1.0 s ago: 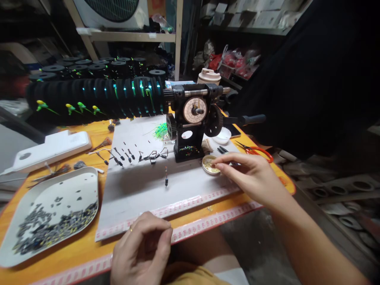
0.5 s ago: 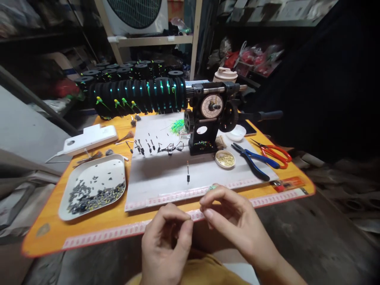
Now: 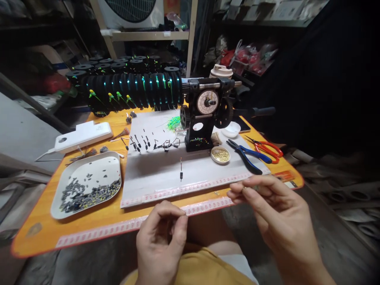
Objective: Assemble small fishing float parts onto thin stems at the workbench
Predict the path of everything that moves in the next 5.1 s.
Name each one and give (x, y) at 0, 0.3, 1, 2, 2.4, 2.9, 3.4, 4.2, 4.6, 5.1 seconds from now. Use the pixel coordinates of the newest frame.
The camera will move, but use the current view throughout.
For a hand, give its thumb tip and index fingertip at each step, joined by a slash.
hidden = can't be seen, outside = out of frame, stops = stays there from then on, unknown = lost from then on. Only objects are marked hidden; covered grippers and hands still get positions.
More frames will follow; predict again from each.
fishing line with black float holder: (181, 175) (183, 176) (173, 176) (173, 176) (174, 181) (181, 181) (189, 182) (191, 182) (187, 172) (178, 153)
tiny brass swivel: (196, 204) (196, 206) (194, 211) hidden hidden (192, 218) hidden hidden hidden hidden
left hand: (184, 213)/(184, 220) (187, 213)/(186, 220) (186, 216)/(185, 222) (189, 223)/(196, 223) (190, 218)/(192, 219) (190, 214)/(189, 215) (193, 217)/(189, 217) (193, 218)/(193, 217) (181, 209)/(184, 215) (178, 203)/(184, 205)
right hand: (242, 189)/(244, 181) (206, 208)/(212, 210) (195, 215)/(198, 219) (206, 258)/(212, 270) (194, 232)/(203, 208) (191, 223)/(206, 212) (188, 224)/(206, 212) (192, 210)/(204, 206) (200, 214)/(200, 211) (207, 200)/(200, 194)

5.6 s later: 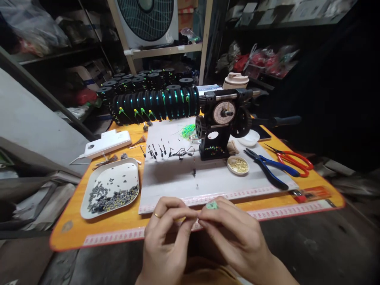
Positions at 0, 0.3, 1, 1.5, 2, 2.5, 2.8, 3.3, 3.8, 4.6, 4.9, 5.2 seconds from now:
fishing line with black float holder: (194, 172) (198, 171) (197, 169) (197, 184) (195, 186) (197, 184) (198, 182) (197, 183) (198, 183) (197, 186) (198, 180) (196, 200)
left hand: (184, 213)/(193, 212) (159, 173)/(168, 166) (169, 181)/(170, 187) (196, 235)/(181, 240) (196, 240)/(176, 246) (198, 238)/(176, 245) (194, 239)/(175, 242) (197, 240)/(171, 245) (196, 244)/(197, 252) (201, 241)/(177, 239) (199, 239)/(174, 243) (195, 241)/(171, 248)
right hand: (208, 220)/(199, 222) (209, 217)/(202, 220) (210, 219)/(204, 222) (209, 242)/(207, 258) (208, 248)/(206, 259) (208, 246)/(199, 252) (211, 236)/(203, 243) (212, 245)/(202, 254) (207, 245)/(194, 243) (202, 246)/(199, 254) (221, 254)/(220, 259) (211, 257)/(210, 260)

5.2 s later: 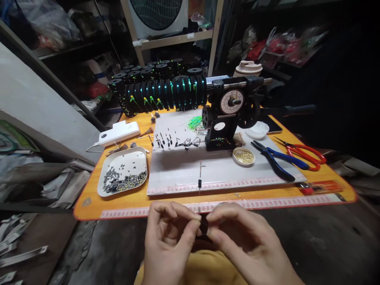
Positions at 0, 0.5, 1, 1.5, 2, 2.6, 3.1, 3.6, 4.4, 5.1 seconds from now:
fishing line with black float holder: (199, 183) (197, 180) (197, 181) (202, 181) (205, 180) (218, 183) (215, 188) (201, 182) (188, 183) (197, 178)
tiny brass swivel: (198, 221) (197, 220) (198, 221) (203, 222) (219, 217) (242, 209) (243, 223) hidden hidden hidden
left hand: (197, 217)/(175, 221) (196, 216)/(174, 219) (199, 218)/(175, 219) (195, 219)/(203, 228) (196, 214)/(203, 223) (232, 214)/(259, 196) (226, 221)/(248, 227) (207, 205)/(216, 212) (196, 212)/(208, 216) (204, 193)/(213, 197)
right hand: (211, 231)/(210, 232) (213, 220)/(220, 219) (212, 220)/(218, 219) (210, 222)/(212, 218) (222, 226)/(220, 232) (257, 218)/(257, 218) (245, 219)/(248, 199) (240, 217)/(220, 204) (231, 213)/(235, 219) (231, 203)/(225, 209)

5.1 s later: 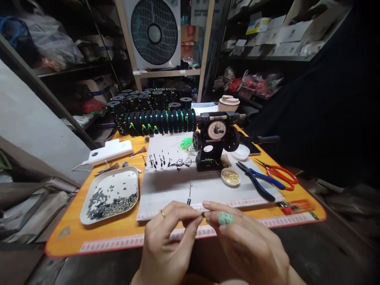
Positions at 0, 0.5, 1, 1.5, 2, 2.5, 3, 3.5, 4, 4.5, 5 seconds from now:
fishing line with black float holder: (189, 201) (182, 200) (180, 202) (185, 201) (187, 202) (182, 202) (180, 203) (180, 203) (185, 203) stops
tiny brass swivel: hidden (211, 214) (208, 215) (204, 217) (201, 218) (206, 217) hidden hidden hidden (199, 221) (199, 221)
left hand: (195, 217)/(203, 221) (187, 214)/(192, 223) (187, 218)/(191, 229) (192, 217)/(197, 226) (196, 217)/(201, 223) (189, 216)/(193, 223) (185, 224)/(192, 233) (183, 225)/(190, 234) (188, 224)/(194, 232) (192, 224)/(199, 228) (195, 223)/(199, 226)
right hand: (220, 227)/(215, 233) (221, 219)/(228, 221) (215, 216)/(231, 211) (213, 228)/(216, 229) (212, 223)/(224, 215) (216, 223)/(228, 215) (219, 226)/(215, 224) (211, 221)/(223, 215) (210, 237)/(209, 250) (209, 232)/(217, 239) (209, 230)/(223, 232)

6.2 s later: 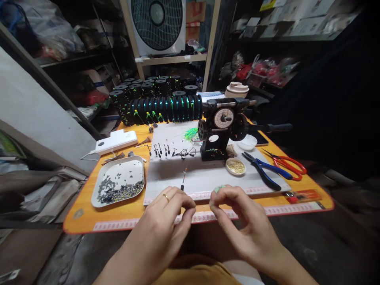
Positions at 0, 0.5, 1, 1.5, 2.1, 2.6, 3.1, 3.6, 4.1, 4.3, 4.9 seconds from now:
fishing line with black float holder: (182, 188) (187, 192) (191, 193) (186, 189) (191, 188) (192, 189) (193, 189) (189, 186) (196, 190) (192, 188) (189, 190)
left hand: (189, 207)/(196, 216) (190, 208)/(192, 218) (193, 213)/(196, 222) (192, 208)/(197, 215) (198, 203)/(205, 207) (197, 202)/(200, 208) (200, 204)/(203, 212) (196, 206)/(204, 213) (199, 204)/(199, 207) (196, 205)/(199, 211) (195, 210)/(203, 206)
right hand: (217, 207)/(214, 205) (217, 218)/(209, 197) (224, 212)/(212, 213) (229, 208)/(223, 218) (217, 205)/(208, 207) (213, 205)/(206, 202) (211, 212)/(204, 221) (211, 206)/(205, 213) (213, 204)/(204, 208) (212, 206)/(203, 205) (215, 206)/(212, 212)

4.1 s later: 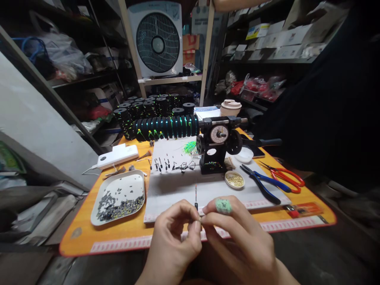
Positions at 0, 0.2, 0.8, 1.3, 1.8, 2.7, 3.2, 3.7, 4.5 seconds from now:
fishing line with black float holder: (196, 206) (192, 203) (190, 206) (189, 206) (189, 205) (189, 203) (191, 204) (201, 204) (192, 202)
left hand: (200, 221)/(199, 224) (196, 222)/(200, 228) (196, 226)/(204, 222) (193, 226)/(199, 231) (194, 227)/(200, 233) (194, 229)/(200, 233) (196, 227)/(199, 234) (198, 230)/(202, 235) (200, 224)/(199, 229)
right hand: (213, 221)/(204, 225) (212, 223)/(203, 221) (215, 223)/(213, 228) (207, 224)/(205, 233) (209, 223)/(202, 234) (203, 224)/(201, 235) (204, 226)/(200, 237) (199, 229)/(203, 242) (213, 226)/(201, 228)

